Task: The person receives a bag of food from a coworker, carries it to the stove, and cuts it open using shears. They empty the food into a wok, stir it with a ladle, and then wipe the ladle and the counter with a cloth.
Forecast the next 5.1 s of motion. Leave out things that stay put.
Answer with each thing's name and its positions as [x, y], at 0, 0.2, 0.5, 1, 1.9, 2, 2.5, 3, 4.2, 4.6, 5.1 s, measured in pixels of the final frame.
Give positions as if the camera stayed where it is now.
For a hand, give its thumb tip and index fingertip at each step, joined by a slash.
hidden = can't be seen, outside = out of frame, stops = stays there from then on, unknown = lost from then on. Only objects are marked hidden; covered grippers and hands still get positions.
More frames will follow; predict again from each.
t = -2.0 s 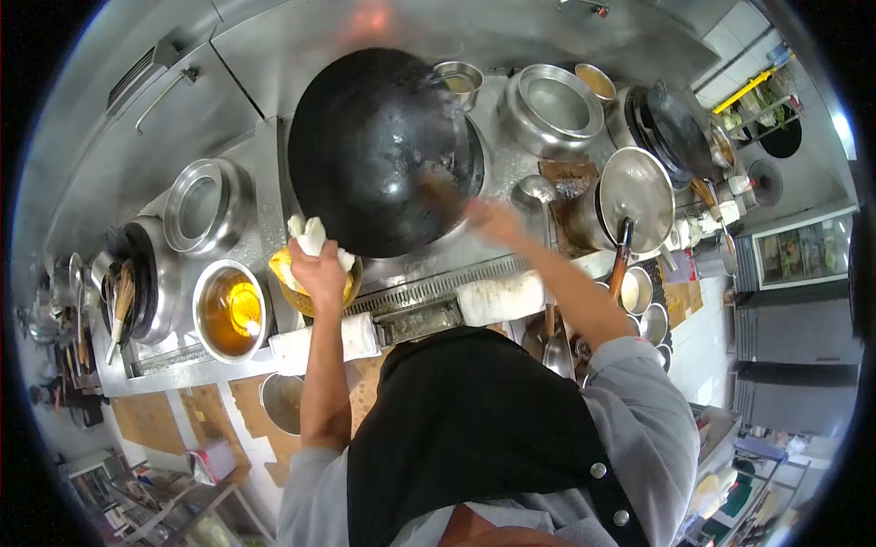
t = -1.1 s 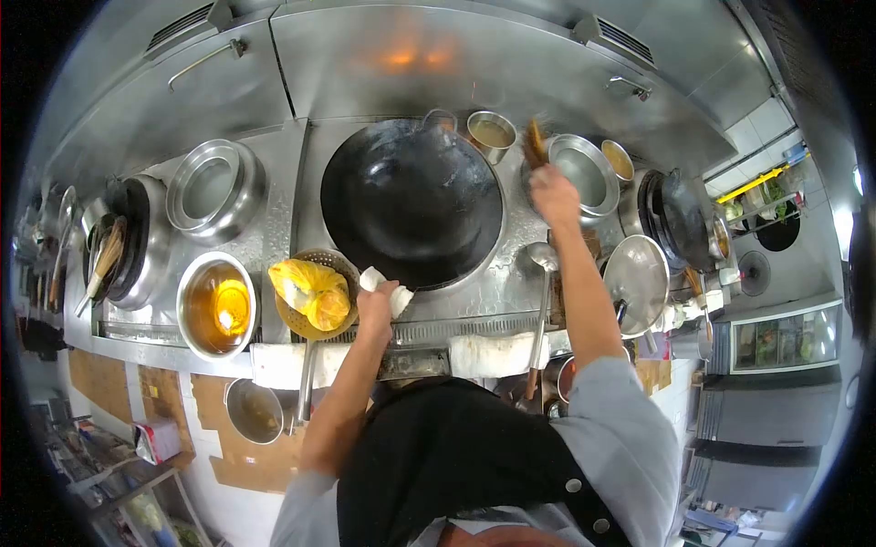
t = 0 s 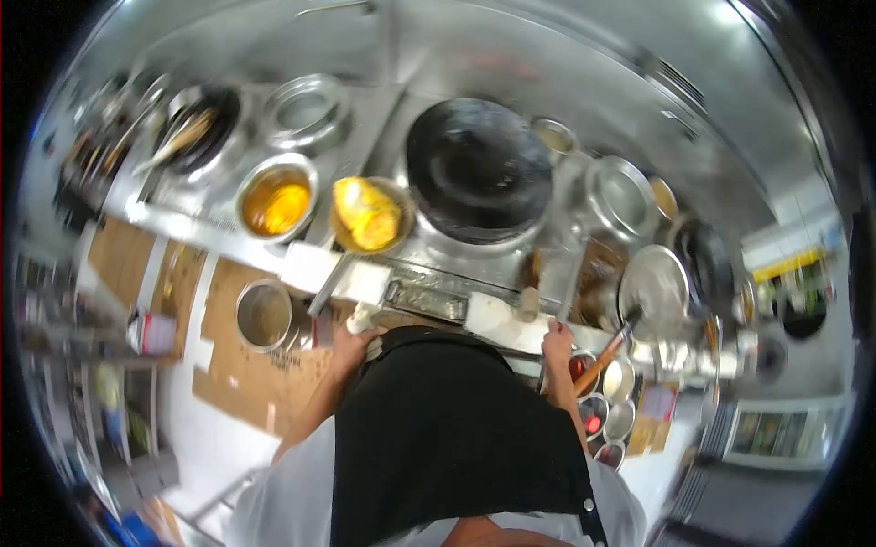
long steel ladle: [571, 280] [534, 234] [331, 198] [255, 241] [254, 306] [253, 308] [244, 319] [462, 242] [551, 282] [554, 279] hidden
small white cloth: [361, 319] [356, 341] [337, 352] [281, 347] [286, 420] [283, 416] [299, 409] [358, 348] [448, 223] [352, 371] [332, 538]
left hand: [376, 333]/[373, 324] [369, 355]/[359, 345] [345, 363]/[332, 351] [285, 357]/[278, 351] [293, 422]/[286, 424] [289, 418]/[282, 419] [308, 413]/[297, 413] [369, 359]/[359, 353] [452, 212]/[455, 218] [359, 372]/[358, 364] [327, 543]/[326, 540]
right hand: [547, 323]/[548, 330] [510, 315]/[515, 313] [375, 260]/[379, 250] [307, 280]/[305, 265] [285, 316]/[293, 309] [283, 318]/[291, 314] [288, 321]/[287, 328] [492, 300]/[480, 292] [517, 317]/[528, 307] [380, 238]/[384, 234] [367, 200]/[373, 201]

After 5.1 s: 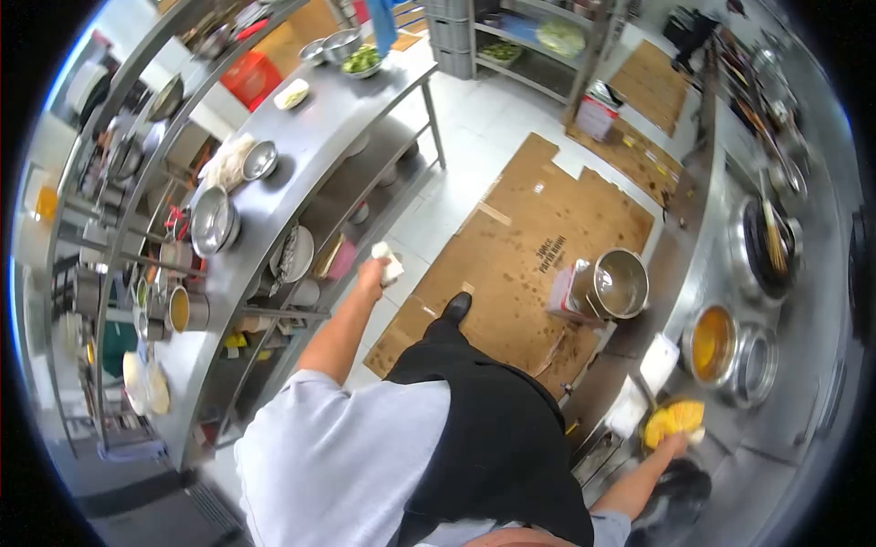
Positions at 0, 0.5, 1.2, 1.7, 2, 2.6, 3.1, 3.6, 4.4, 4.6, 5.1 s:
small white cloth: [387, 263] [279, 201] stops
yellow plastic food bag: [673, 421] [690, 429] [399, 205] [232, 315] [252, 341] [285, 367] [318, 362] [405, 385] [637, 431] [659, 442] [661, 431]
red-handled shears: hidden hidden hidden [173, 232] [173, 232] [173, 228] [166, 222] [193, 265] [485, 477] [567, 494] [660, 454]
left hand: [387, 258]/[386, 254] [277, 197]/[267, 204] [361, 224]/[350, 196] [230, 305]/[222, 301] [240, 354]/[239, 357] [276, 378]/[278, 386] [309, 369]/[313, 376] [413, 392]/[417, 396] [665, 446]/[660, 427] [681, 452]/[678, 436] [680, 448]/[686, 440]
right hand: [680, 427]/[676, 430] [722, 427]/[712, 432] [408, 208]/[412, 211] [226, 302]/[225, 301] [203, 290]/[205, 290] [176, 234]/[177, 231] [172, 222]/[174, 219] [199, 263]/[195, 268] [489, 472]/[492, 477] [559, 487]/[562, 499] [646, 457]/[652, 467]

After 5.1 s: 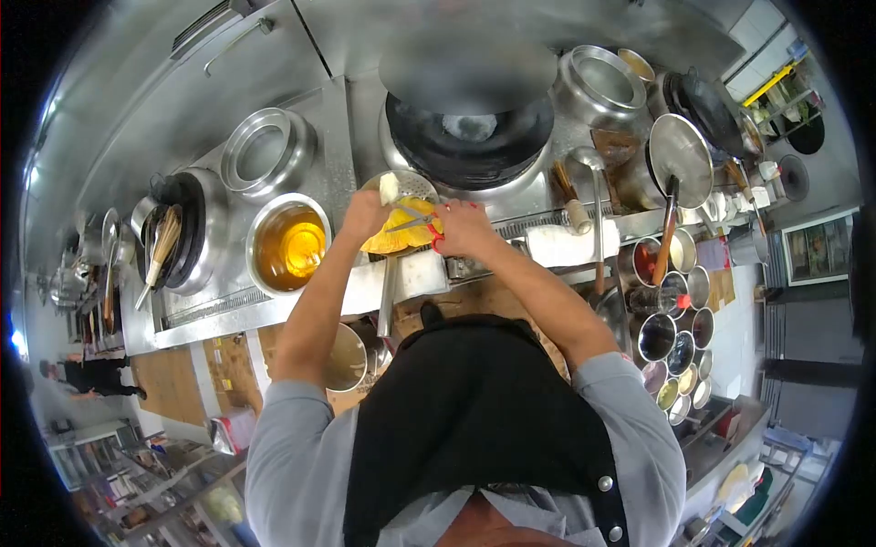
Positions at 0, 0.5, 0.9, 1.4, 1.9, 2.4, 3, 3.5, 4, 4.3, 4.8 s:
yellow plastic food bag: [402, 227] [391, 220] [396, 220] [396, 220] [396, 220] [396, 220] [396, 220] [390, 222] [389, 226] [383, 214] [454, 112]
red-handled shears: [424, 226] [408, 212] [397, 219] [469, 285] [588, 526] outside hidden hidden hidden hidden hidden
knotted bag end: hidden hidden [341, 169] [335, 217] [580, 401] [597, 425] [357, 280] [350, 234] [348, 234] [334, 226] [395, 93]
left hand: [398, 204]/[385, 202] [379, 189]/[366, 194] [355, 180]/[344, 192] [361, 223]/[356, 231] [581, 401]/[581, 397] [592, 428]/[593, 426] [370, 284]/[367, 279] [361, 248]/[355, 238] [356, 245]/[351, 238] [345, 234]/[338, 223] [405, 103]/[405, 101]
right hand: [442, 242]/[442, 216] [425, 227]/[422, 214] [406, 234]/[410, 222] [470, 306]/[475, 278] [583, 529]/[593, 529] outside [538, 332]/[539, 325] [404, 218]/[402, 213] [414, 204]/[413, 208] [423, 192]/[417, 196] [506, 99]/[498, 99]

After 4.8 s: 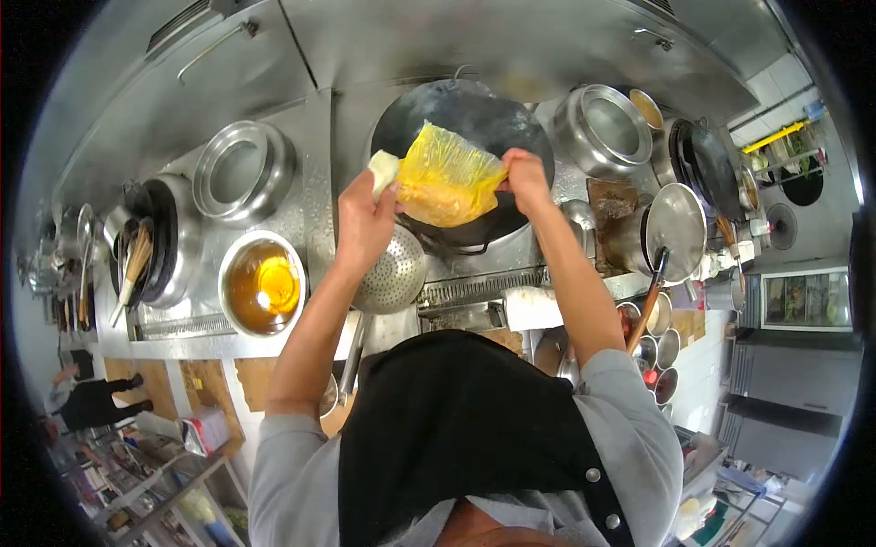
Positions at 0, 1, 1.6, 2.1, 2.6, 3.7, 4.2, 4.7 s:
yellow plastic food bag: [448, 176] [463, 129] [453, 115] [423, 184] [457, 208] [604, 534] [641, 544] [685, 535]
knotted bag end: [382, 168] [430, 56] [386, 116] [411, 158] [439, 207] [608, 535] [649, 535] hidden
left hand: [392, 184]/[393, 178] [450, 69]/[445, 69] [396, 121]/[391, 121] [403, 175]/[421, 166] [438, 240]/[444, 219] [603, 527]/[622, 521] [641, 511]/[655, 505] [701, 486]/[714, 479]
right hand: [507, 165]/[499, 167] [487, 141]/[491, 144] [485, 109]/[474, 102] [432, 198]/[428, 203] [464, 225]/[453, 222] [608, 546]/[614, 539] outside [686, 542]/[687, 540]

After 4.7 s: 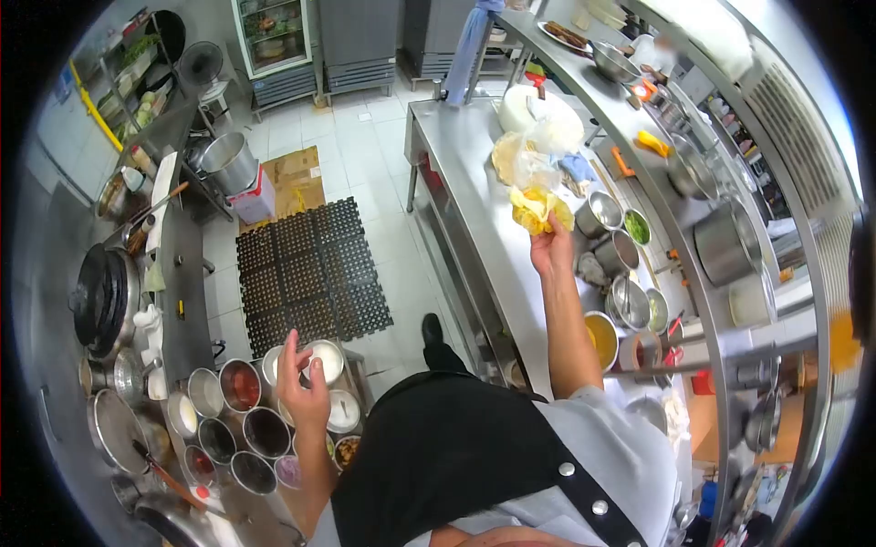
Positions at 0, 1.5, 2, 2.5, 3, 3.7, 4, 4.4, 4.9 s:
long steel ladle: [193, 501] [193, 501] [193, 501] [193, 501] [193, 501] [188, 498] [167, 513] outside outside
left hand: [314, 363]/[293, 334] [408, 111]/[397, 101] [437, 150]/[439, 125] [346, 424]/[307, 412] outside/[449, 543] outside outside outside outside
right hand: [554, 210]/[552, 200] [467, 59]/[461, 68] [484, 91]/[497, 88] [310, 281]/[293, 253] [384, 535]/[376, 533] [217, 527]/[219, 524] [209, 545]/[204, 540] outside outside

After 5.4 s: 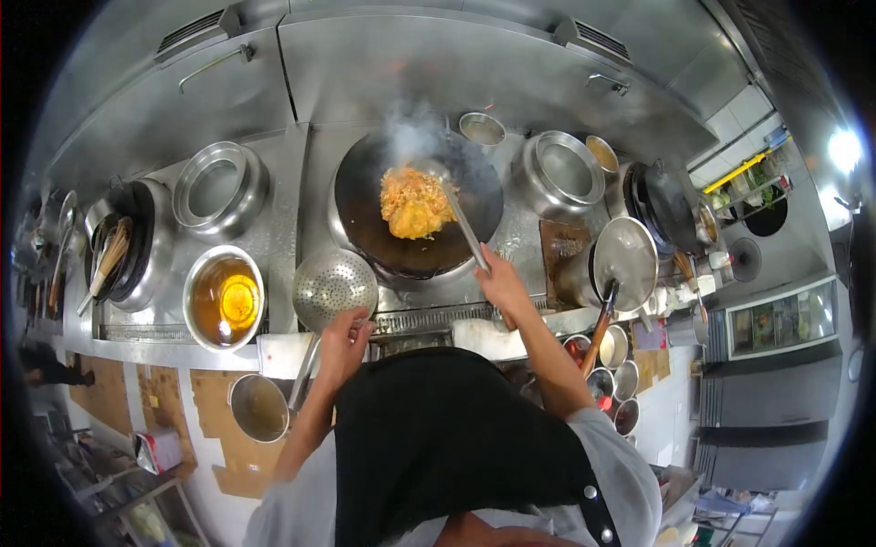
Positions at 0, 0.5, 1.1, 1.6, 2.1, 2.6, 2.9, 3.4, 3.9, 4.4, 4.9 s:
long steel ladle: [464, 228] [563, 187] [644, 147] [646, 169] [627, 175] [627, 175] [626, 178] [525, 232] [458, 267] [430, 280] [433, 259]
steel swivel faucet: [608, 82] [608, 82] [625, 96] [626, 112] stops
left hand: [368, 325]/[364, 311] [390, 350]/[382, 338] [410, 352]/[401, 342] [427, 328]/[420, 314] [430, 343]/[420, 332] [426, 348]/[417, 338] [419, 354]/[412, 341] [370, 357]/[363, 344] [329, 365]/[323, 353] [318, 361]/[311, 349] [331, 356]/[325, 344]
right hand: [478, 270]/[484, 243] [539, 244]/[537, 225] [623, 163]/[617, 159] [627, 175]/[622, 179] [612, 176]/[613, 181] [610, 173]/[613, 181] [607, 186]/[607, 191] [532, 239]/[521, 238] [493, 322]/[501, 280] [461, 325]/[472, 291] [463, 289]/[469, 257]

